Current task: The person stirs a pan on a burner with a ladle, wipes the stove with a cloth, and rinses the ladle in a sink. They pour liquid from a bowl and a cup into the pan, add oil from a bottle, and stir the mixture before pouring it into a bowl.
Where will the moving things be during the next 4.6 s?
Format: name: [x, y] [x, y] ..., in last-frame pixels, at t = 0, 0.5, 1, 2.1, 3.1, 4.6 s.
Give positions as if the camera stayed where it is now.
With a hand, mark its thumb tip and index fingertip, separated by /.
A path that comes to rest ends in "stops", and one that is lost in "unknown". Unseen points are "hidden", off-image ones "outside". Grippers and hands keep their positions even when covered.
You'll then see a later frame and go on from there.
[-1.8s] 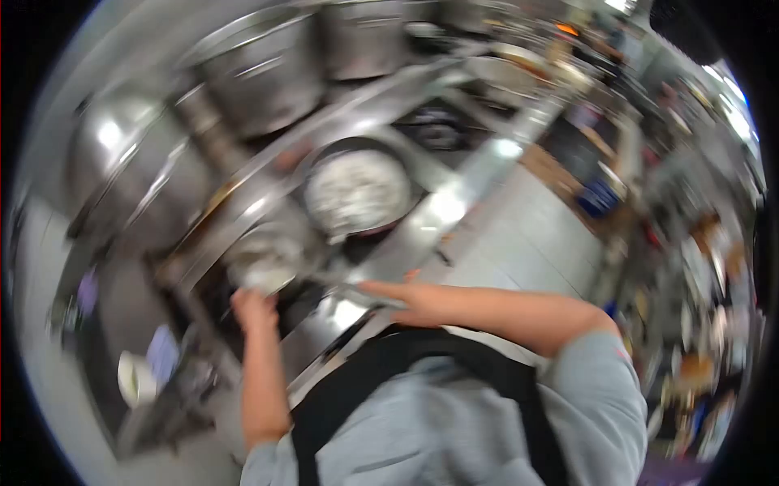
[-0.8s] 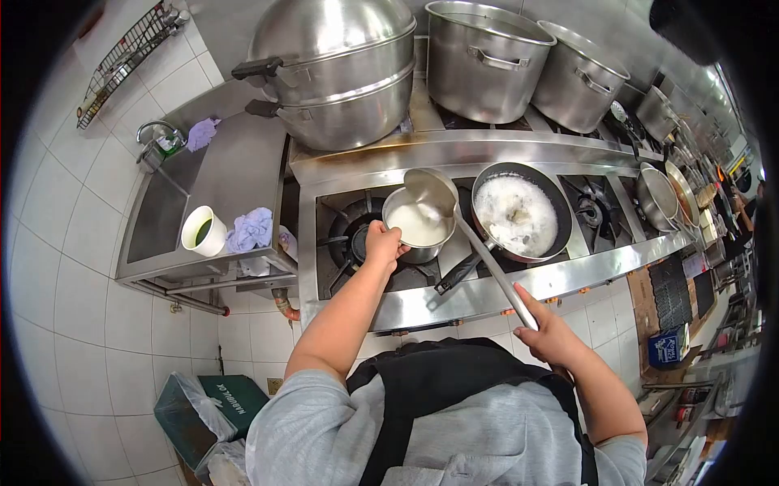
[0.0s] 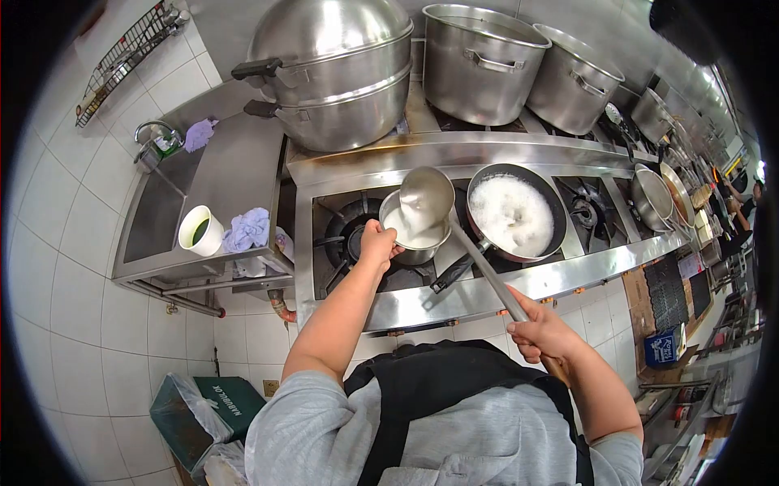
long-handled metal ladle: [475, 253] [472, 261] [474, 253] [476, 243] [488, 230] [604, 221]
small metal pot of white slurry: [413, 226] [416, 223] [410, 227] [409, 224] [421, 205] [499, 165]
left hand: [395, 228]/[385, 225] [396, 222]/[386, 217] [392, 228]/[382, 223] [390, 223]/[379, 219] [397, 204]/[388, 198] [480, 153]/[477, 147]
right hand: [513, 328]/[506, 288] [510, 321]/[504, 277] [513, 324]/[506, 284] [516, 325]/[516, 279] [523, 328]/[529, 279] [616, 295]/[618, 261]

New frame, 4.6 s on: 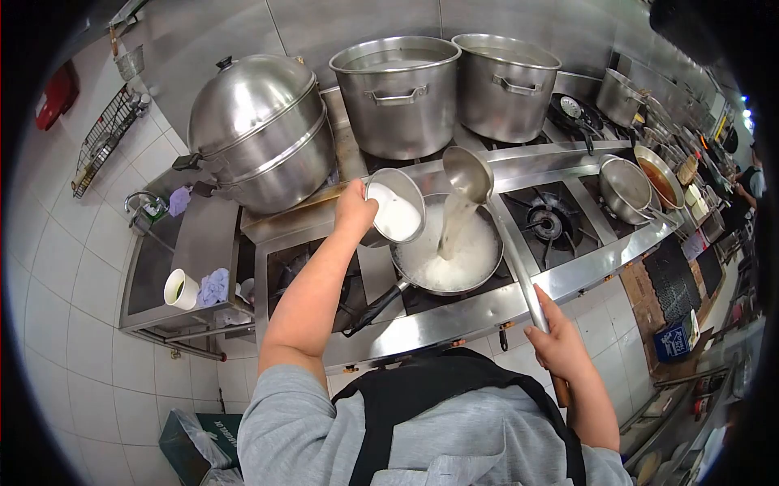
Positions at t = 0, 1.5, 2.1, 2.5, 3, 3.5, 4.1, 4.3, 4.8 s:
long-handled metal ladle: [508, 244] [488, 293] [499, 272] [505, 272] [496, 293] [507, 253] [491, 293] [501, 270] [504, 272]
small metal pot of white slurry: [392, 207] [418, 203] [423, 200] [425, 197] [429, 194] [428, 187] [428, 186] [430, 184] [432, 181]
left hand: [370, 200]/[364, 195] [393, 188]/[390, 178] [397, 182]/[395, 172] unknown
right hand: [529, 328]/[535, 286] [507, 335]/[506, 309] [512, 329]/[513, 294] [514, 324]/[524, 291] [519, 326]/[510, 307] [522, 322]/[531, 284] [516, 327]/[506, 308] [519, 328]/[516, 298] [517, 328]/[524, 295]

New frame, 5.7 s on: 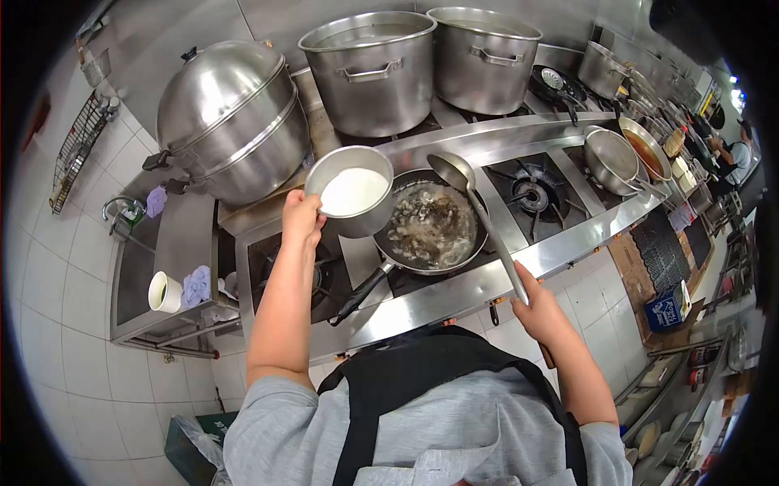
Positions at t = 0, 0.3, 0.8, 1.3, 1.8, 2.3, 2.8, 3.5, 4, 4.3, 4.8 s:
long-handled metal ladle: [492, 232] [488, 275] [483, 240] [475, 267] [486, 240] [495, 263] [477, 232] [449, 266] [462, 236] [462, 262] [431, 250]
small metal pot of white slurry: [351, 191] [330, 215] [354, 202] [376, 188] [382, 187] [401, 179] [321, 215] [239, 285] stops
left hand: [319, 196]/[309, 193] [299, 222]/[290, 220] [320, 207]/[311, 206] [341, 190]/[334, 190] [348, 185]/[341, 184] [367, 175]/[362, 170] [291, 228]/[281, 228] [232, 303]/[223, 307] [219, 295]/[221, 304] [169, 303]/[172, 319] [154, 302]/[165, 309]
right hand: [517, 299]/[520, 262] [517, 321]/[513, 296] [503, 307]/[504, 270] [499, 307]/[494, 284] [511, 312]/[507, 279] [516, 314]/[519, 283] [506, 313]/[502, 279] [485, 315]/[476, 302] [474, 314]/[484, 284] [471, 329]/[482, 302] [453, 326]/[459, 300]

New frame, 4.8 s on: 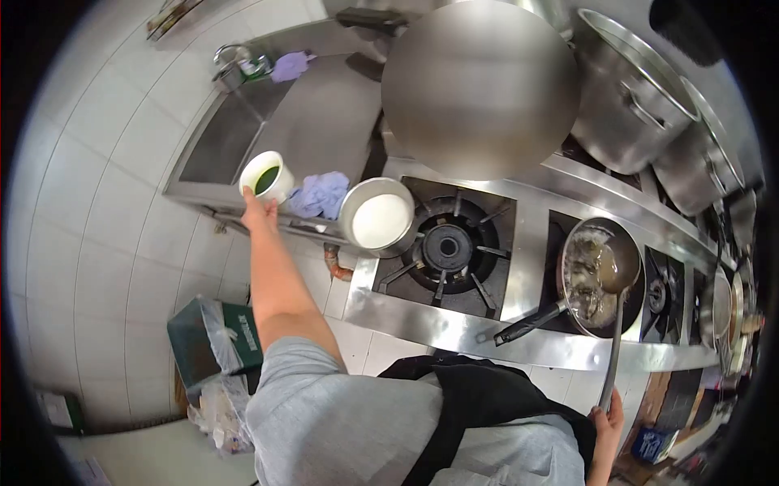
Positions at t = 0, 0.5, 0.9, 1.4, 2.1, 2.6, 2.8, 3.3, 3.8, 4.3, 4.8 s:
long-handled metal ladle: [617, 330] [618, 342] [610, 354] [647, 346] [625, 377] [664, 341] [658, 349] [644, 347] [625, 354] [643, 335] [627, 369]
white paper cup: [267, 180] [265, 155] [414, 158] [590, 234] [589, 229] [610, 237] [617, 242] [656, 237] [584, 214] [497, 250] [498, 264]
left hand: [249, 186]/[258, 198] [249, 169]/[252, 168] [375, 165]/[368, 155] [570, 229]/[567, 220] [573, 229]/[567, 222] [596, 229]/[595, 222] [614, 243]/[617, 235] [641, 252]/[645, 248] [569, 224]/[564, 223] [473, 265]/[465, 263] [475, 278]/[468, 276]
right hand: [598, 408]/[607, 384] [599, 391]/[613, 369] [612, 413]/[609, 392] [623, 412]/[639, 384] [629, 421]/[620, 401] [630, 418]/[654, 390] [626, 422]/[647, 395] [616, 409]/[635, 387] [626, 407]/[619, 387] [624, 397]/[640, 372] [632, 418]/[625, 401]

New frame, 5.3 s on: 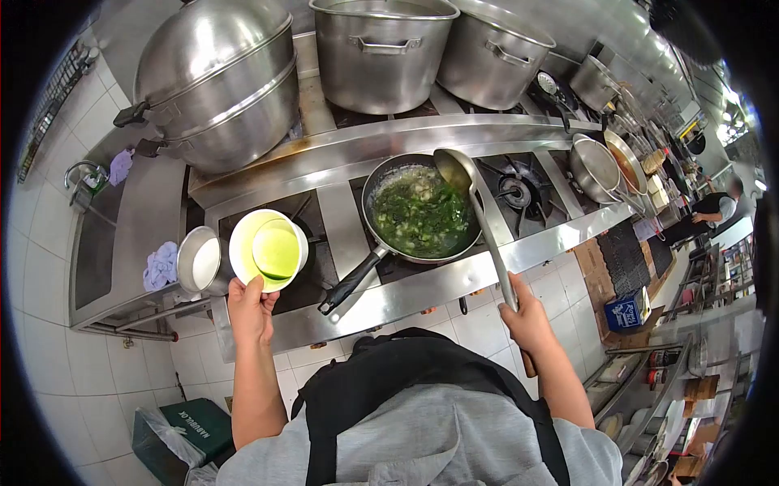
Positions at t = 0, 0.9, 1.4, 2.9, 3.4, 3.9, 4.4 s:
long-handled metal ladle: [489, 237] [487, 240] [494, 263] [474, 249] [483, 246] [458, 256] [491, 204]
white paper cup: [269, 250] [266, 250] [266, 248] [263, 251] [237, 266] [233, 264] [181, 255]
left hand: [257, 271]/[253, 273] [254, 272]/[249, 274] [254, 270]/[248, 272] [251, 274]/[244, 275] [231, 289]/[226, 291] [228, 287]/[222, 291] [180, 288]/[177, 287]
right hand: [504, 303]/[511, 270] [513, 311]/[506, 280] [513, 317]/[514, 290] [502, 315]/[496, 286] [498, 301]/[502, 272] [504, 305]/[487, 287] [522, 290]/[527, 253]

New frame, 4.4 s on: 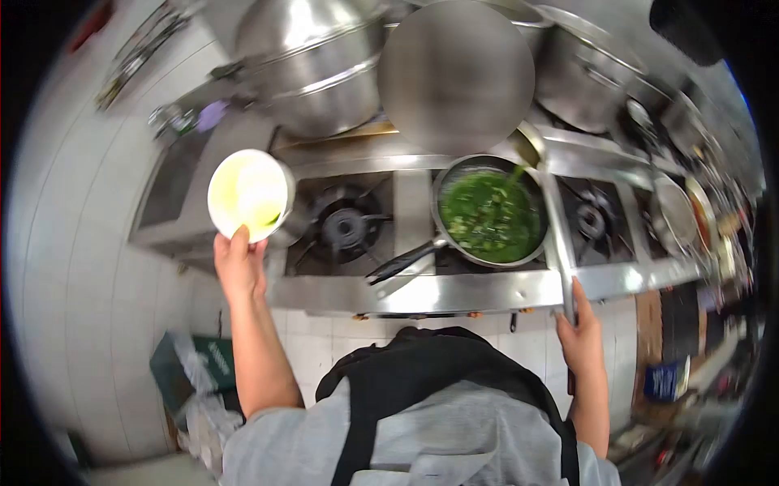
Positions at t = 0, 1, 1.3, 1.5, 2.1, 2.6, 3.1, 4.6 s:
long-handled metal ladle: [556, 220] [538, 247] [551, 241] [554, 238] [535, 259] [532, 268] [532, 268] hidden
small metal pot of white slurry: [292, 216] [292, 216] [292, 216] [292, 216] [292, 216] [280, 215] [362, 303] outside
white paper cup: [250, 196] [153, 271] [148, 364] [155, 400] hidden hidden hidden hidden
left hand: [242, 222]/[239, 221] [155, 284]/[156, 289] [153, 365]/[155, 372] [155, 400]/[159, 402] [211, 274]/[214, 273] [262, 224]/[262, 226] [288, 271]/[305, 241] [475, 429]/[482, 423]
right hand: [563, 313]/[576, 276] [543, 335]/[563, 295] [556, 323]/[576, 291] [558, 315]/[576, 284] [534, 327]/[567, 298] [491, 390]/[510, 369] [454, 426]/[475, 409] outside

